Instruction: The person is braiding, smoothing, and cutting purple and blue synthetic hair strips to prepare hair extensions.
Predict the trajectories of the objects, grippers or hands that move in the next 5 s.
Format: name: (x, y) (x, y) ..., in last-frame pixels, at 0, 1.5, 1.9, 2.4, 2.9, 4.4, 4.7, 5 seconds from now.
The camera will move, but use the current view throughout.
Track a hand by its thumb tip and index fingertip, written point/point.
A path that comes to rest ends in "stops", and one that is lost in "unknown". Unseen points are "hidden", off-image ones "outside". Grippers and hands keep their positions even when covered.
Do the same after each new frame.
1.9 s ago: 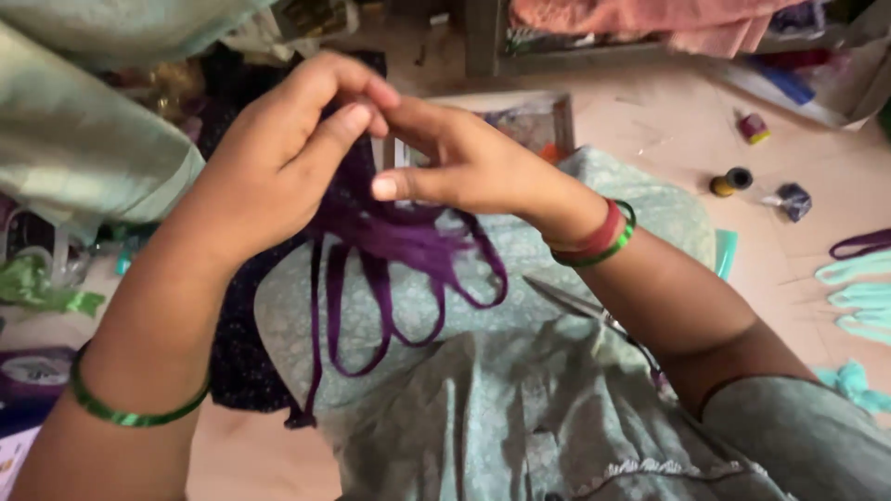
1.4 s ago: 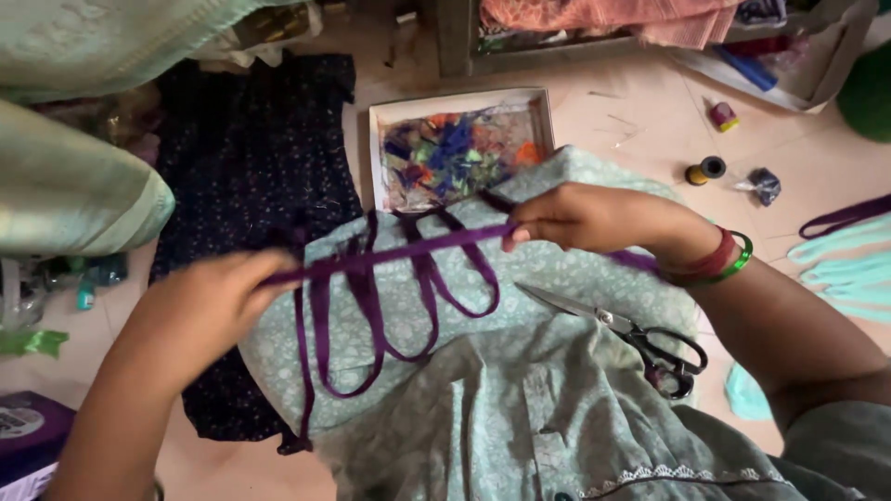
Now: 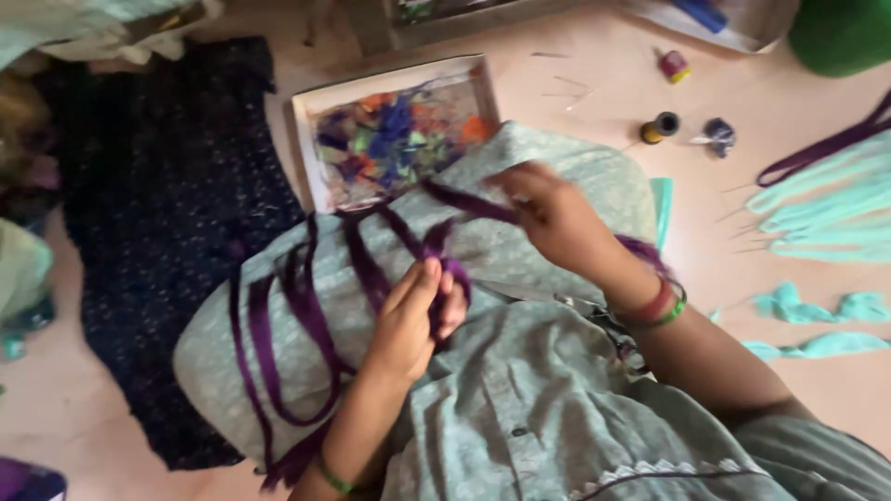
thick purple hair bundle: (445, 271) (489, 300) (501, 245) (481, 199) (275, 328) (477, 274) (433, 272) (456, 276)
left hand: (426, 264)/(442, 289) (476, 284)/(477, 305) (417, 252)/(419, 247) (505, 249)/(526, 260) outside/(34, 403) (458, 329)/(462, 351) (419, 281)/(454, 296) (447, 290)/(465, 308)
right hand: (517, 201)/(488, 182) (496, 296)/(450, 265) (576, 204)/(558, 209) (498, 183)/(451, 206) (489, 301)/(474, 318) (523, 214)/(521, 204) (470, 297)/(434, 252) (489, 294)/(470, 247)

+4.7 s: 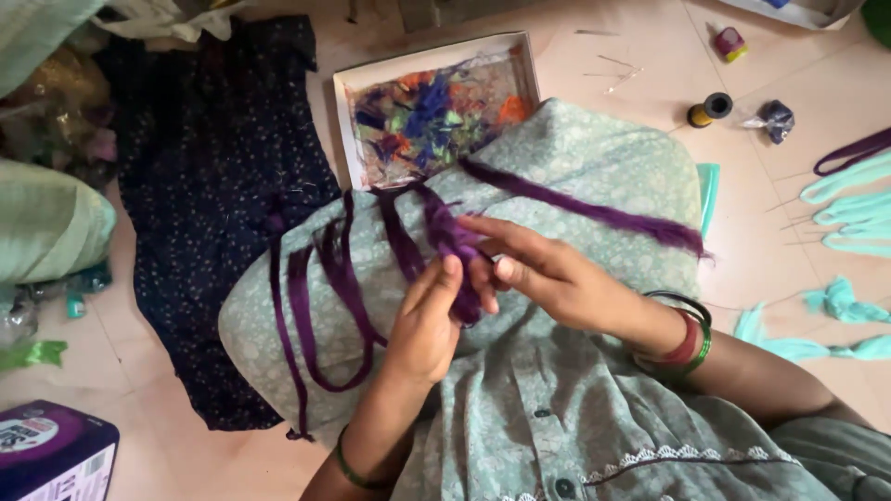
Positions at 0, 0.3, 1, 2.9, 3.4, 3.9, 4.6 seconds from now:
thick purple hair bundle: (458, 250) (478, 257) (535, 310) outside outside outside outside
left hand: (445, 260)/(479, 276) (472, 270)/(490, 289) (473, 287)/(486, 302) (340, 240)/(320, 226) (442, 215)/(430, 207) (444, 224)/(428, 216) (570, 199)/(572, 180)
right hand: (495, 275)/(460, 231) (515, 275)/(496, 227) (572, 291)/(475, 261) outside outside (831, 391)/(836, 374) (657, 227)/(657, 222)

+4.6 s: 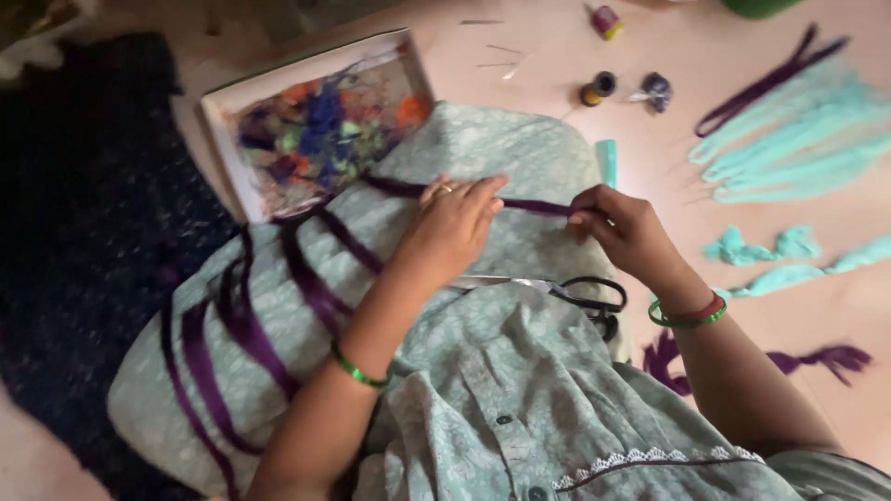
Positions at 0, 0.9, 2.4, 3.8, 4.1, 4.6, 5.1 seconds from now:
purple hair strip with frayed end: (522, 205) (514, 199) (484, 226) (477, 225) (474, 222) (504, 215) (507, 221)
teal plastic comb: (607, 164) (606, 172) (557, 151) (526, 168) (527, 165) (597, 102) (579, 127)
left hand: (492, 203)/(491, 183) (482, 230)/(476, 229) (425, 272)/(425, 265) (390, 284)/(391, 275) (390, 286)/(390, 279) (418, 294)/(423, 282) (434, 288)/(438, 278)
right hand: (577, 217)/(577, 213) (611, 216)/(624, 187) (624, 189)/(627, 181) (611, 194)/(612, 179) (607, 197)/(610, 184) (626, 166)/(631, 158) (604, 182)/(612, 172)

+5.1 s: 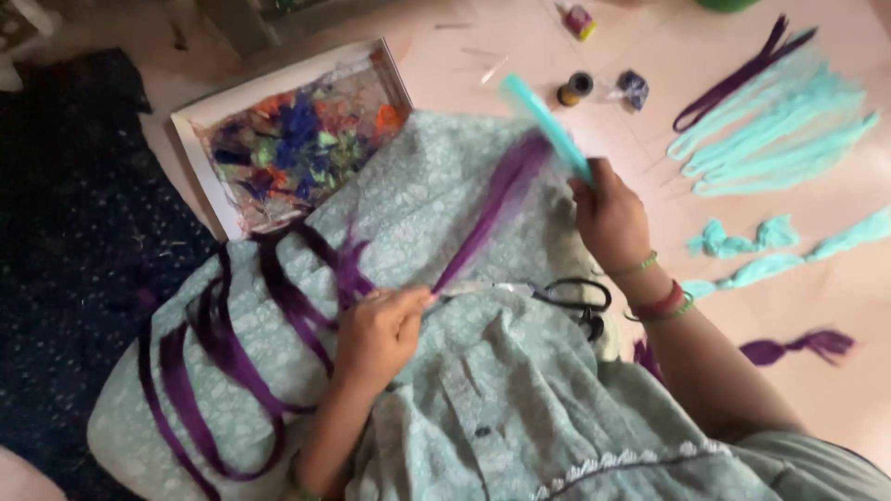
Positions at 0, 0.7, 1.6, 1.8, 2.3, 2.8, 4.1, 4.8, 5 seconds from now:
purple hair strip with frayed end: (483, 225) (467, 229) (470, 228) (470, 230) (486, 236) (473, 232) (439, 238) stops
teal plastic comb: (547, 128) (485, 201) (532, 156) (556, 140) (546, 131) (574, 103) (579, 106) (561, 125) (563, 129)
left hand: (411, 300)/(416, 289) (383, 307)/(383, 298) (383, 304)/(384, 296) (385, 306)/(384, 301) (410, 312)/(414, 301) (376, 320)/(379, 310) (309, 330)/(307, 322) (301, 325)/(302, 317) (308, 324)/(307, 315)
right hand: (575, 182)/(583, 171) (576, 204)/(574, 184) (587, 188)/(593, 183) (575, 197)/(589, 192) (570, 182)/(578, 175) (583, 188)/(593, 183) (597, 187)/(597, 180) (593, 177)/(605, 176) (592, 181)/(601, 172)

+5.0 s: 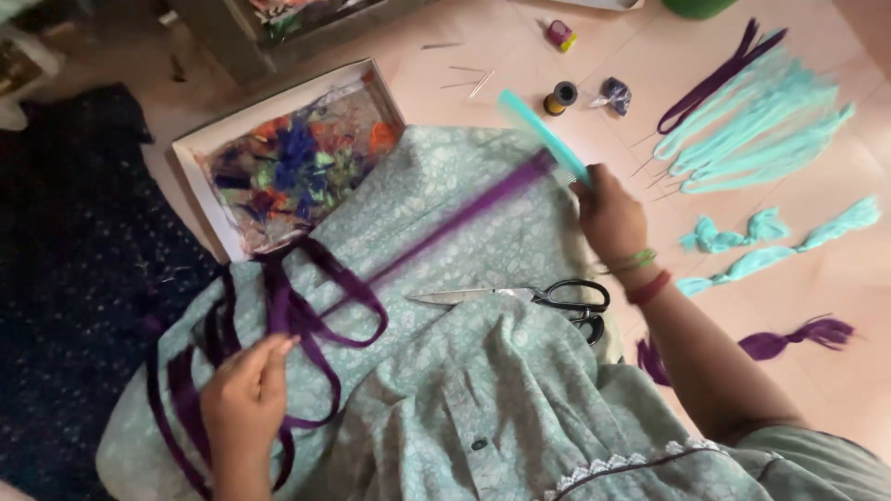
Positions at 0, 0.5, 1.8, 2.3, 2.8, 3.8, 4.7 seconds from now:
teal plastic comb: (546, 136) (527, 138) (524, 151) (576, 105) (479, 200) (539, 113) (562, 119)
left hand: (299, 341)/(298, 331) (281, 351)/(277, 343) (315, 346)/(314, 335) (308, 343)/(307, 335) (314, 345)/(314, 336) (309, 358)/(309, 347) (299, 359)/(300, 347)
right hand: (577, 186)/(586, 177) (585, 191)/(592, 189) (569, 202)/(573, 192) (595, 185)/(592, 179) (571, 214)/(566, 203) (565, 170)/(571, 159) (577, 182)/(579, 168)

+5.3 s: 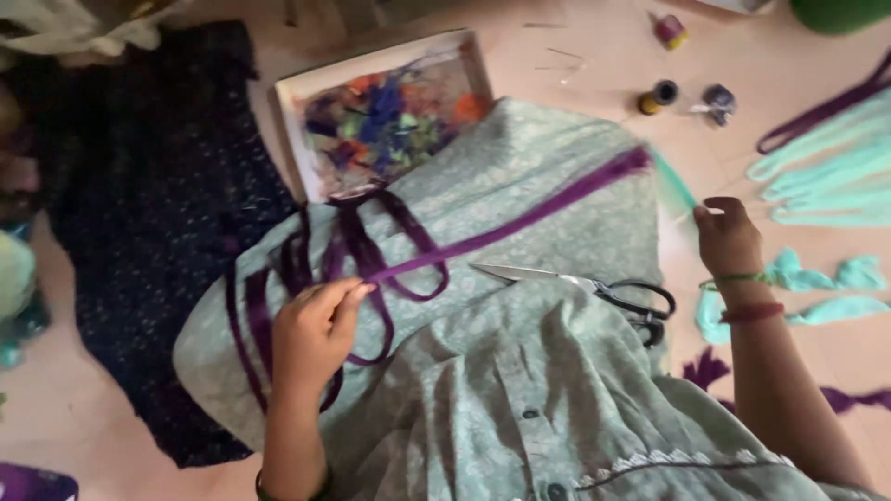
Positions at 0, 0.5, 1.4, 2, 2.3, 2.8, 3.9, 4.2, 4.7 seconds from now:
purple hair strip with frayed end: (501, 231) (388, 274) (414, 271) (549, 194) (521, 179) (459, 153) (437, 93) (415, 93) (558, 151)
teal plastic comb: (672, 181) (659, 214) hidden hidden hidden hidden hidden hidden hidden
left hand: (361, 288)/(359, 284) (321, 287)/(317, 282) (250, 292)/(241, 265) (422, 194)/(420, 209) (431, 183)/(412, 178) (455, 146)/(438, 132) (415, 97)/(397, 71) (292, 99)/(281, 64) (432, 173)/(426, 167)
right hand: (701, 204)/(710, 197) (413, 283)/(411, 271) (538, 191)/(536, 202) (698, 184)/(690, 190) (672, 151)/(673, 138) (482, 159)/(473, 136) (471, 132)/(465, 116) (550, 105)/(534, 94) (701, 139)/(691, 127)

